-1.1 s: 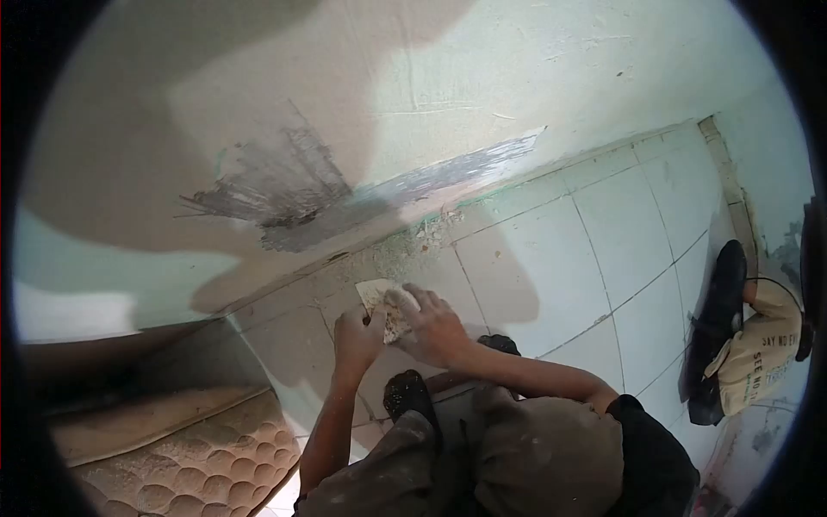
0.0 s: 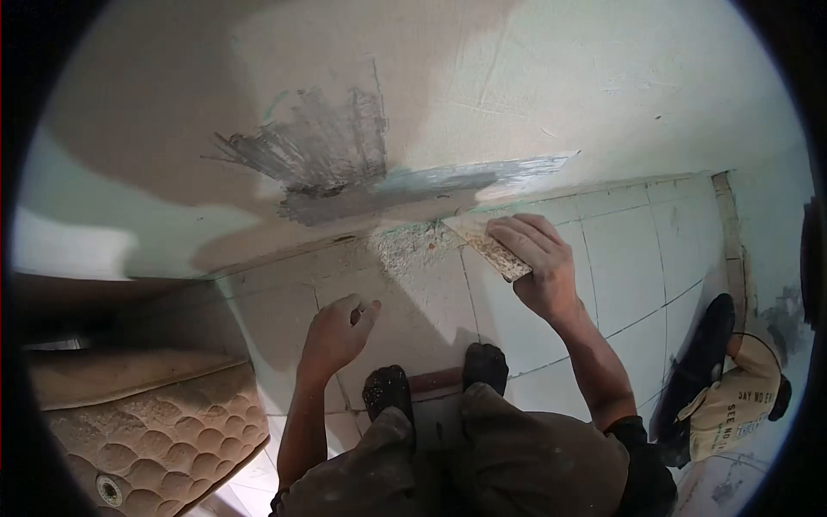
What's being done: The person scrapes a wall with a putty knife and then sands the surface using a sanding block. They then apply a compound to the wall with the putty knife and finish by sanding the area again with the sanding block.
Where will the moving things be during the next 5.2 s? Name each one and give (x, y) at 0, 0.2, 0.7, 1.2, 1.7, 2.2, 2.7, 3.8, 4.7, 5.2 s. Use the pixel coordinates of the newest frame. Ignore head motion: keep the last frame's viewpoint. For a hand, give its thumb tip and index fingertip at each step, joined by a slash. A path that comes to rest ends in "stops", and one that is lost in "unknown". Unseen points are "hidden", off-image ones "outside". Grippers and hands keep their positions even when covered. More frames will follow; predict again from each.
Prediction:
flat plaster-stained scraper blade: (490, 246) (439, 234) (483, 226) (499, 236) (458, 277) (509, 258) (474, 242) (449, 224) (433, 250) (403, 256)
left hand: (376, 306)/(359, 321) (376, 306)/(358, 319) (391, 308)/(372, 320) (383, 320)/(367, 333) (380, 313)/(376, 317) (399, 324)/(401, 320) (363, 303)/(365, 301) (362, 298)/(365, 292) (364, 294)/(366, 288) (348, 295)/(351, 291)
right hand: (509, 241)/(488, 225) (467, 240)/(447, 232) (504, 240)/(487, 219) (510, 247)/(490, 225) (459, 284)/(453, 277) (512, 264)/(499, 257) (479, 249)/(464, 231) (463, 237)/(443, 216) (450, 258)/(437, 249) (430, 264)/(407, 249)

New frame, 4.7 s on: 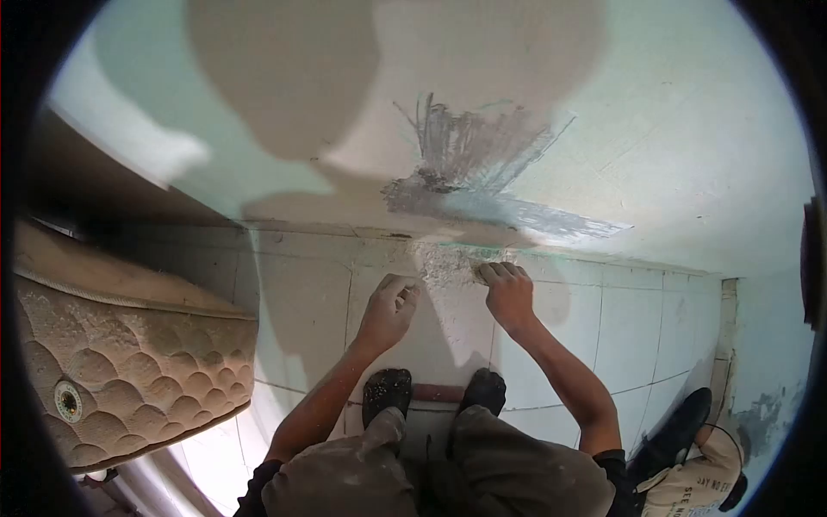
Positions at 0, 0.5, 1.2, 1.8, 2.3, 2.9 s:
flat plaster-stained scraper blade: (482, 273) (463, 268) (485, 264) (478, 260) (438, 248) (439, 253)
left hand: (414, 292)/(415, 287) (395, 289)/(397, 286) (390, 293)/(394, 293) (392, 292)/(397, 293) (382, 290)/(388, 291) (389, 289)/(394, 291)
right hand: (495, 284)/(486, 273) (484, 283)/(470, 264) (504, 275)/(490, 253) (489, 266)/(478, 245) (450, 269)/(443, 254) (451, 268)/(444, 248)

